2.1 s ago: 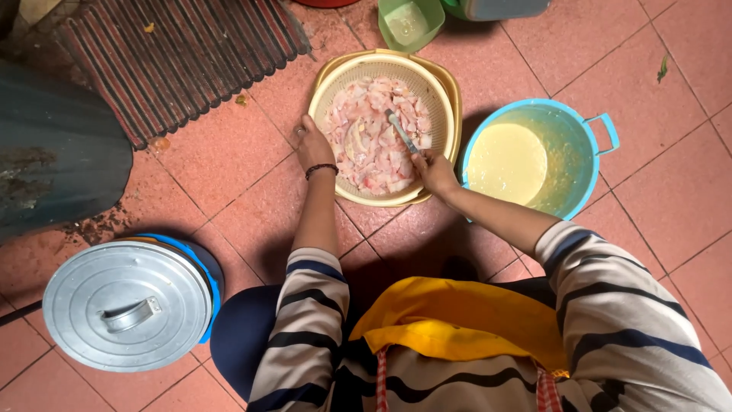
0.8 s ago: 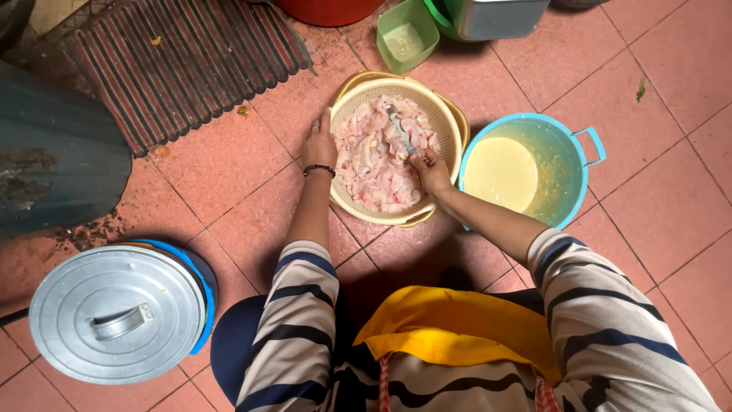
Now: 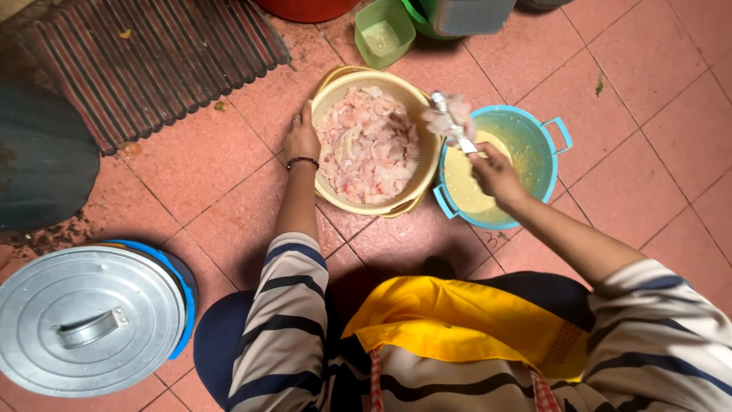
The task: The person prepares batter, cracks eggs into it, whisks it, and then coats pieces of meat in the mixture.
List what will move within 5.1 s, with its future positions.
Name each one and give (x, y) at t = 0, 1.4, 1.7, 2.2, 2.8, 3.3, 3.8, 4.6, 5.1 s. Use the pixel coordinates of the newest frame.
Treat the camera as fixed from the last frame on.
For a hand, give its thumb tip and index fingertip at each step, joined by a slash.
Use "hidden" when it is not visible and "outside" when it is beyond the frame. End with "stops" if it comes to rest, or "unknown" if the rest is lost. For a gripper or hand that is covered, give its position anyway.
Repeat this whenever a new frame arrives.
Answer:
metal tongs: (455, 128) (385, 176) (359, 186) (363, 182) (470, 171) (517, 183) (404, 179) (344, 193) (374, 171)
clump of raw meat pieces: (450, 118) (469, 189) (469, 189) (469, 189) (469, 189) hidden hidden hidden hidden
clump of raw meat pieces: hidden hidden hidden (356, 176) (458, 163) (487, 178) (480, 186) hidden hidden
clump of raw meat pieces: hidden hidden hidden hidden hidden hidden hidden (336, 191) (355, 162)
right hand: (471, 153)/(468, 149) (402, 175)/(401, 166) (381, 186)/(383, 183) (385, 185)/(387, 177) (496, 178)/(498, 168) (538, 185)/(555, 182) (426, 173)/(433, 173) (356, 202)/(361, 204) (398, 185)/(397, 180)

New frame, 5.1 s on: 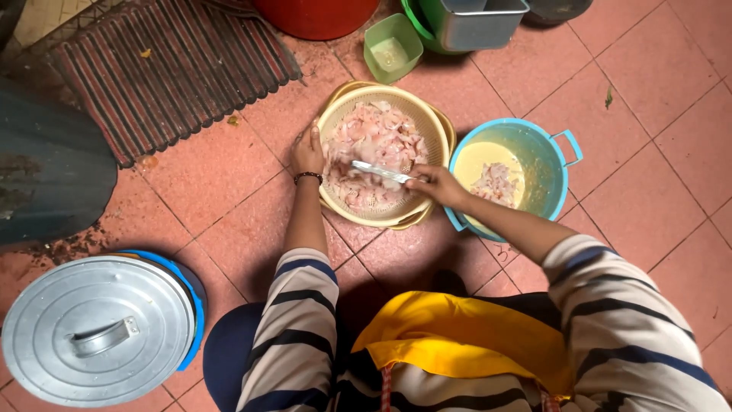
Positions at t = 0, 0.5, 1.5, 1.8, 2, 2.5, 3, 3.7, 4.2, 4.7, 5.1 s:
metal tongs: (384, 173) (520, 193) (389, 142) (384, 138) (382, 140) (445, 144) (488, 173) (374, 150) (373, 150) (393, 132) (507, 143)
cream plastic colander: (382, 156) (383, 154) (383, 156) (382, 157) (382, 156) (376, 148) (382, 152) (383, 152) (385, 151) (390, 143) (391, 142)
clump of raw meat pieces: (366, 164) (498, 179) hidden hidden hidden hidden hidden hidden hidden hidden hidden
clump of raw meat pieces: hidden hidden hidden (374, 128) (368, 129) (432, 134) hidden hidden hidden hidden hidden
clump of raw meat pieces: hidden hidden hidden hidden hidden hidden hidden hidden (364, 140) (384, 127) (505, 136)
left hand: (317, 130)/(317, 121) (323, 132)/(320, 120) (320, 143)/(316, 126) (318, 145)/(313, 128) (318, 144)/(314, 127) (318, 135)/(306, 129) (323, 139)/(315, 137) (321, 141)/(314, 127) (321, 136)/(316, 128) (325, 128)/(322, 122) (329, 128)/(326, 119)
right hand: (407, 187)/(406, 182) (537, 205)/(542, 195) (389, 156)/(395, 164) (387, 154)/(390, 160) (393, 157)/(396, 161) (467, 163)/(464, 159) (506, 188)/(516, 185) (371, 168)/(377, 174) (380, 164)/(386, 170) (413, 153)/(416, 154) (527, 165)/(529, 167)

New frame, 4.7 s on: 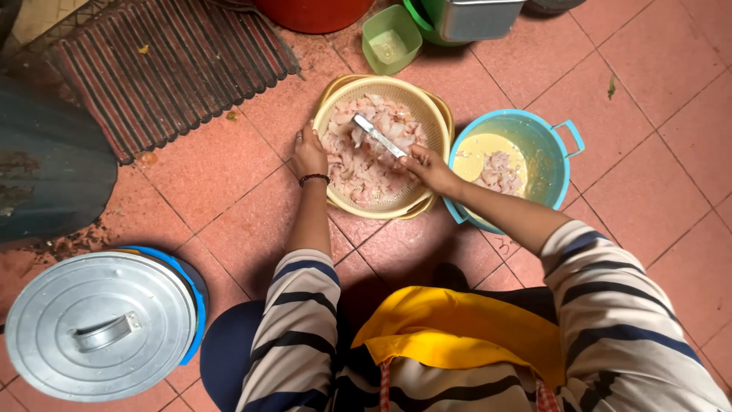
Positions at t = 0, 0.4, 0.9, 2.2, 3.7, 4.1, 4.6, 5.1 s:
metal tongs: (381, 138) (498, 148) (538, 195) (362, 136) (364, 137) (364, 133) (493, 155) (482, 190)
clump of raw meat pieces: (373, 133) (497, 140) (510, 175) hidden hidden hidden hidden hidden
clump of raw meat pieces: hidden hidden hidden hidden (354, 134) (351, 131) (482, 151) hidden
left hand: (315, 133)/(312, 126) (318, 133)/(315, 124) (317, 135)/(314, 126) (319, 140)/(313, 129) (321, 139)/(314, 127) (321, 138)/(315, 125) (338, 132)/(331, 117) (455, 209)/(432, 207)
right hand: (402, 159)/(404, 160) (518, 171)/(521, 172) (550, 198)/(571, 196) (381, 146)/(387, 150) (372, 154)/(379, 159) (379, 148)/(383, 155) (513, 172)/(521, 172) (496, 196)/(497, 194)

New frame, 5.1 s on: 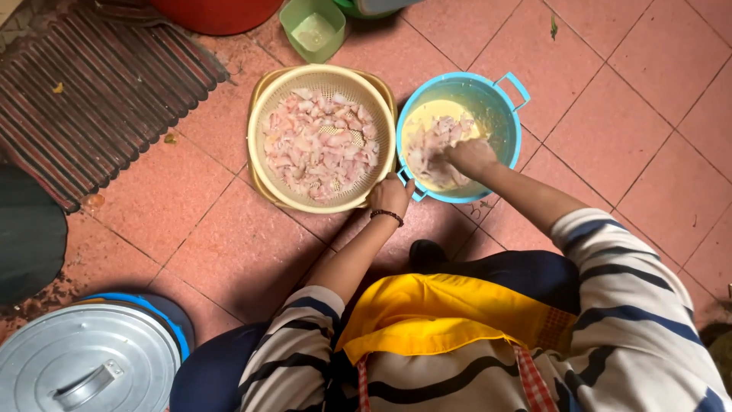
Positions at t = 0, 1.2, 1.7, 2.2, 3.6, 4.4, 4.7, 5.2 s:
metal tongs: (440, 157) (434, 159) (438, 146) (448, 148) (466, 175) (483, 167) (482, 158) (478, 85)
cream plastic colander: (321, 138) (321, 138) (321, 138) (321, 138) (320, 123) (318, 132) (318, 129) (342, 110)
left hand: (415, 182)/(394, 185) (413, 178)/(408, 188) (410, 173)/(409, 183) (405, 171)/(409, 184) (244, 136)/(245, 137) (263, 149)/(253, 144) (271, 156)/(255, 143) (280, 156)/(266, 138)
right hand: (454, 161)/(456, 158) (447, 157)/(450, 156) (450, 150)/(454, 154) (470, 141)/(475, 146) (492, 160)/(494, 163) (505, 146)/(513, 148) (512, 131)/(517, 134) (515, 85)/(530, 101)

